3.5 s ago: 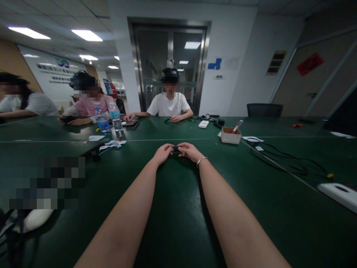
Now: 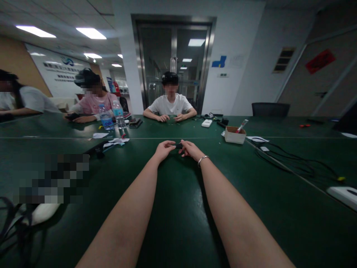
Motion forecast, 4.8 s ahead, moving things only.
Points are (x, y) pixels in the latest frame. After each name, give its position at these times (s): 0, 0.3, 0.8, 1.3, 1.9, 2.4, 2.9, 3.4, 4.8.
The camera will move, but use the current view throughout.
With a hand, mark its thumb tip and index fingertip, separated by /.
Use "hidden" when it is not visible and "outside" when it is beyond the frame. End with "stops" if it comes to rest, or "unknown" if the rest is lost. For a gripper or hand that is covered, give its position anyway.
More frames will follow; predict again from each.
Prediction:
left hand: (175, 147)/(175, 144) (175, 147)/(175, 143) (175, 148)/(176, 144) (175, 147)/(175, 144) (175, 147)/(175, 144) (174, 147)/(175, 144) (175, 145)/(176, 146) (175, 143)/(175, 150) (175, 144)/(173, 153)

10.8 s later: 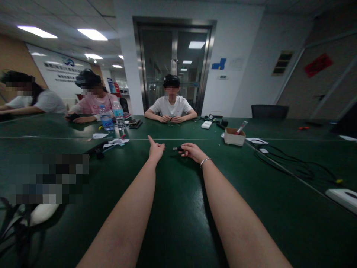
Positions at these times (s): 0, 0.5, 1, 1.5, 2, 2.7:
left hand: (163, 145)/(149, 137) (150, 139)/(144, 137) (176, 146)/(176, 147) stops

